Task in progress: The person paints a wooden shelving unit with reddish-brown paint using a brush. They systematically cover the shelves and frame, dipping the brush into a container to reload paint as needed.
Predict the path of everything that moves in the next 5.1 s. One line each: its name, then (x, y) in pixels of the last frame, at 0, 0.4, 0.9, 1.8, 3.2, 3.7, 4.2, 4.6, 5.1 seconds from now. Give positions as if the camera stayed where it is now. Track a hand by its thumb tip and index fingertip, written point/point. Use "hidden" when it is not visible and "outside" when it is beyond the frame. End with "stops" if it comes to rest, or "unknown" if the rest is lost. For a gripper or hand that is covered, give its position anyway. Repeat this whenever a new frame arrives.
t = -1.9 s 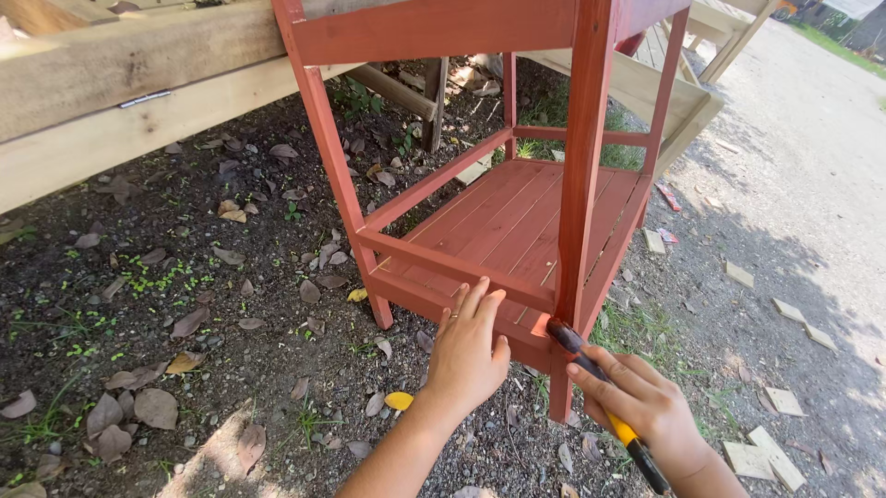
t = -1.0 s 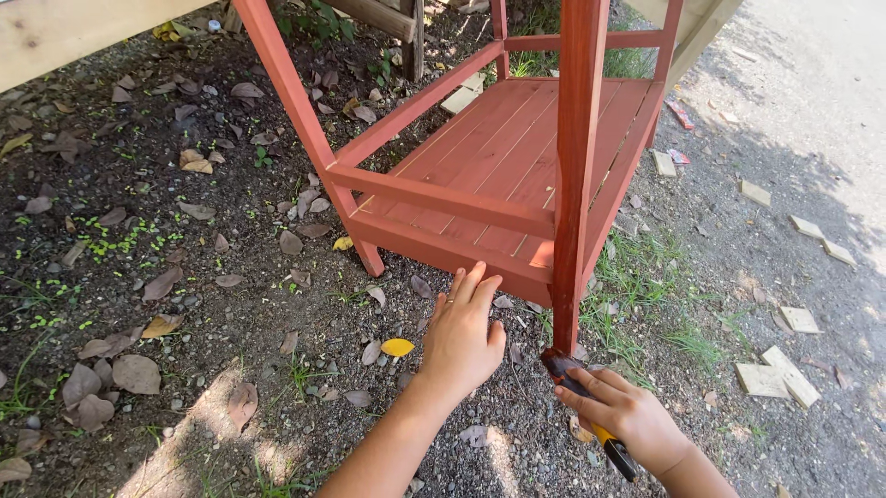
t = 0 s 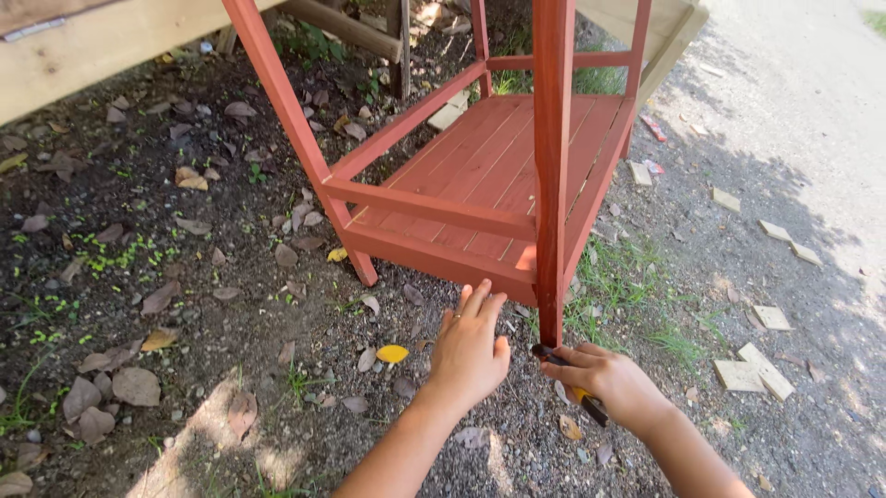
paintbrush with yellow and black handle: (570, 383) (596, 274) (652, 114) (614, 231) outside (659, 68) (634, 64) outside hidden
left hand: (496, 340)/(498, 295) (483, 282)/(488, 235) (467, 228)/(475, 191) (469, 237)/(478, 195) (487, 143)/(495, 77) (475, 99)/(485, 32) (477, 85)/(488, 21) outside outside
right hand: (577, 385)/(543, 364) (585, 283)/(556, 255) (605, 126)/(591, 63) (592, 240)/(581, 196) outside (614, 81)/(615, 13) (604, 72)/(587, 20) outside unknown

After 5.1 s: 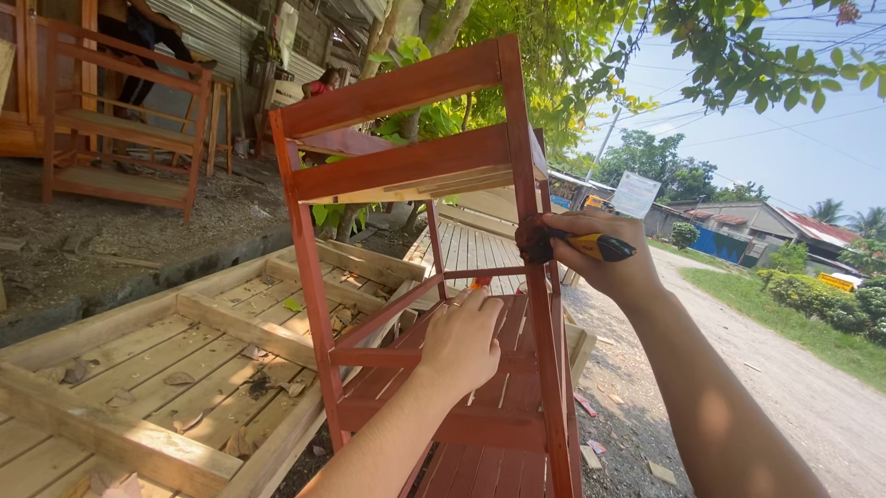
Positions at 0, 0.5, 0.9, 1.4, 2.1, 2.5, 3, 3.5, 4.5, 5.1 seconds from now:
paintbrush with yellow and black handle: (573, 242) (566, 140) (579, 306) (571, 251) (596, 482) outside (577, 439) (522, 403) (575, 418) (489, 402)
left hand: (489, 343)/(495, 301) (469, 279)/(476, 239) (466, 342)/(466, 304) (480, 338)/(481, 304) (476, 403)/(477, 374) (460, 445)/(458, 412) (427, 445)/(423, 410) (418, 441)/(414, 407) (405, 426)/(402, 394) (346, 424)/(348, 395)
right hand: (548, 238)/(543, 211) (518, 111)/(519, 74) (559, 302)/(559, 273) (553, 247)/(554, 221) (580, 484)/(570, 446) outside (559, 413)/(565, 391) (500, 389)/(506, 368) (552, 395)/(563, 372) (468, 385)/(475, 365)

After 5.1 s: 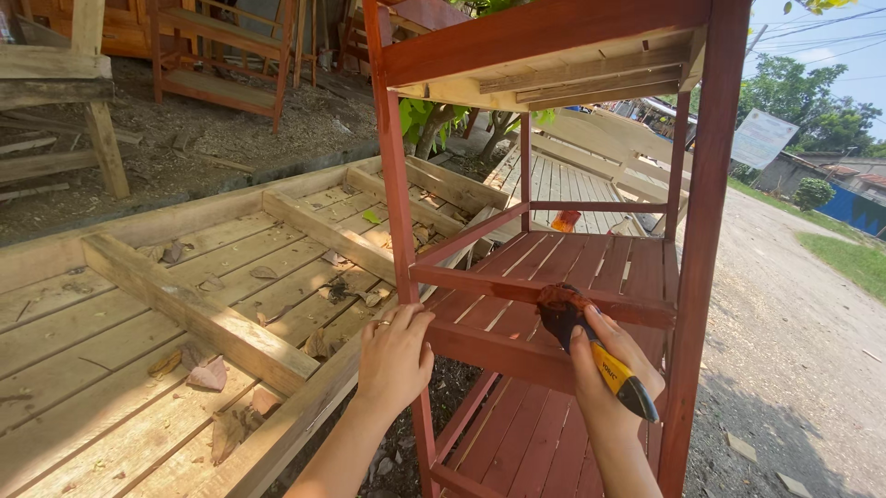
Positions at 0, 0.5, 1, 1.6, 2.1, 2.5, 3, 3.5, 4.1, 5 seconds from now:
paintbrush with yellow and black handle: (598, 353) (450, 307) (421, 297) (451, 295) (446, 321) (451, 262) (505, 258) (442, 255) (426, 266) (455, 289)
left hand: (424, 347)/(428, 317) (391, 336)/(396, 306) (377, 339)/(379, 302) (376, 339)/(383, 306) (383, 338)/(389, 306) (387, 336)/(393, 307) (385, 341)/(392, 306) (386, 349)/(397, 305) (388, 354)/(402, 310) (423, 368)/(441, 319)
right hand: (572, 329)/(585, 307) (439, 297)/(444, 276) (410, 291)/(412, 270) (431, 286)/(444, 256) (447, 325)/(421, 316) (436, 273)/(414, 256) (477, 278)/(464, 256) (428, 272)/(414, 250) (408, 282)/(389, 257) (464, 301)/(456, 283)

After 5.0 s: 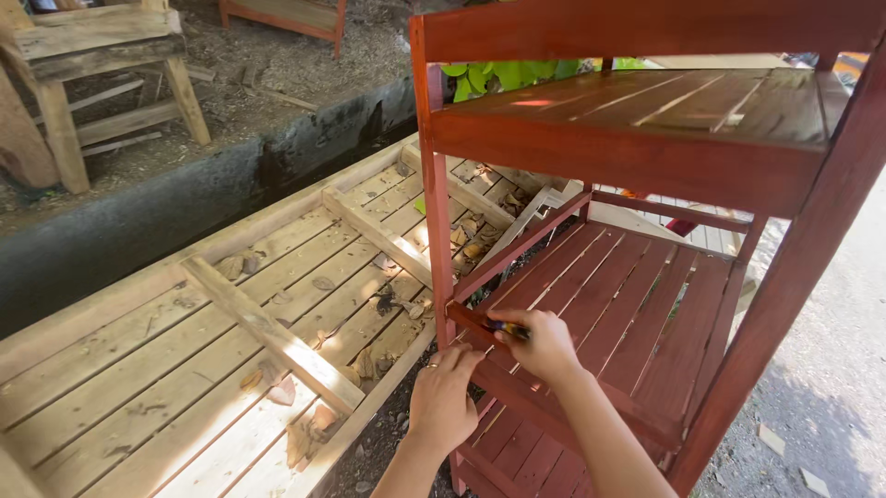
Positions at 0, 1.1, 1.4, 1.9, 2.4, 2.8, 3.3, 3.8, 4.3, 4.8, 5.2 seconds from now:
paintbrush with yellow and black handle: (494, 325) (613, 485) (622, 491) outside (605, 485) outside outside outside (555, 453) outside (542, 424)
left hand: (456, 401)/(478, 356) (542, 497)/(546, 447) outside/(575, 472) (536, 485)/(541, 469) (521, 458)/(528, 445) (550, 475)/(554, 462) (537, 452)/(543, 439) (494, 413)/(503, 397) (493, 419)/(503, 404) (516, 442)/(522, 429) (482, 402)/(491, 385)
right hand: (502, 340)/(496, 318) outside/(600, 436) outside/(618, 441) outside/(677, 496) (602, 475)/(634, 472) outside (596, 486)/(634, 483) outside (547, 440)/(576, 436) outside (535, 414)/(563, 411)

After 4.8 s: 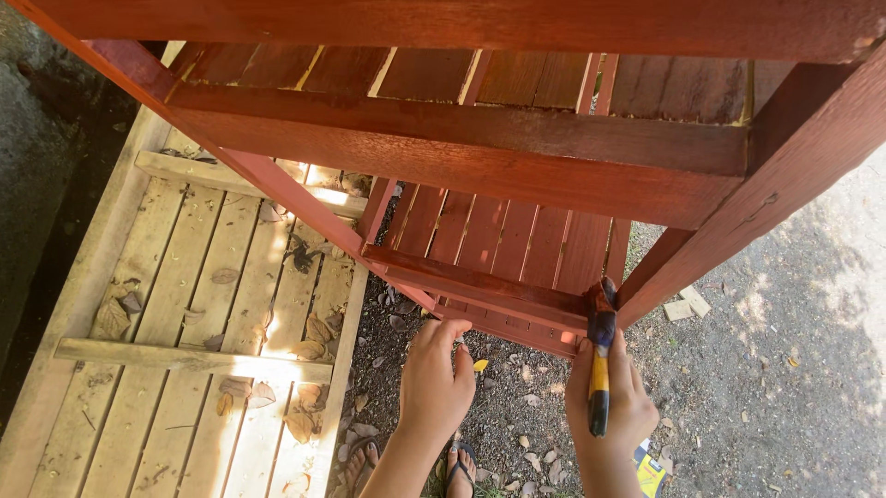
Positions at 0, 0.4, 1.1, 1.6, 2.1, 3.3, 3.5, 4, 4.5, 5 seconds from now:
paintbrush with yellow and black handle: (601, 356) (481, 311) (492, 308) (534, 277) (408, 244) (468, 281) (538, 307) (591, 357) (538, 337) (580, 298)
left hand: (462, 346)/(464, 330) (420, 330)/(423, 309) (383, 329)/(387, 311) (377, 318)/(379, 299) (371, 314)/(373, 297) (391, 323)/(395, 307) (416, 321)/(420, 301) (463, 328)/(467, 312) (515, 318)/(509, 317) (563, 278)/(553, 262)
right hand: (589, 342)/(617, 329) (472, 305)/(496, 288) (473, 302)/(483, 291) (513, 269)/(518, 273) (398, 240)/(407, 247) (456, 278)/(469, 267) (525, 302)/(545, 290) (591, 365)/(612, 326) (544, 345)/(549, 300) (599, 351)/(595, 326)

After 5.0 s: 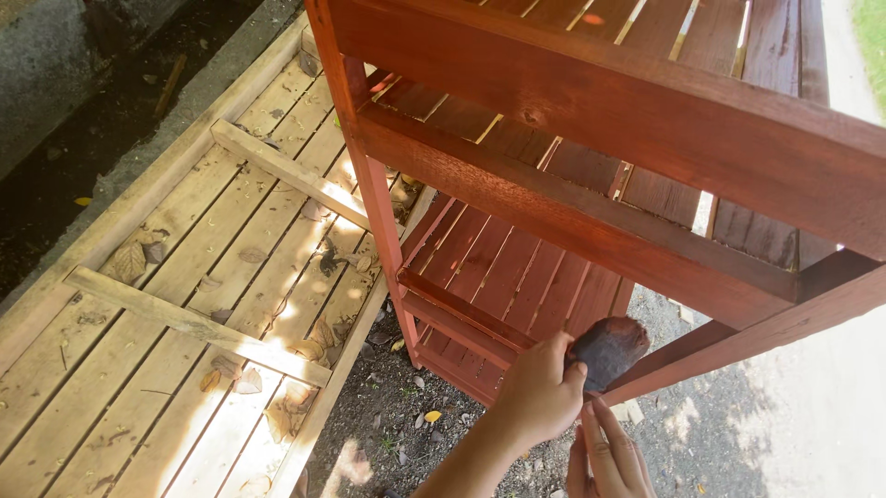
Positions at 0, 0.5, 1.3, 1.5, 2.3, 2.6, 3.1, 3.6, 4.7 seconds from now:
paintbrush with yellow and black handle: (587, 380) (620, 349) (617, 346) (614, 347) (569, 398) (582, 394) (577, 399) (563, 387) (556, 407)
left hand: (583, 360)/(574, 345) (643, 361)/(640, 332) (654, 357)/(656, 332) (647, 367)/(644, 337) (594, 404)/(597, 374) (597, 400)/(597, 373) (594, 397)/(592, 373) (585, 380)/(573, 375) (580, 393)/(569, 390)
right hand: (587, 430)/(591, 408) (581, 438)/(580, 423) (603, 431)/(605, 408) (683, 429)/(699, 411) (660, 435)/(693, 404) (651, 444)/(686, 407) (644, 459)/(687, 408) (648, 476)/(686, 425) (644, 474)/(665, 430)

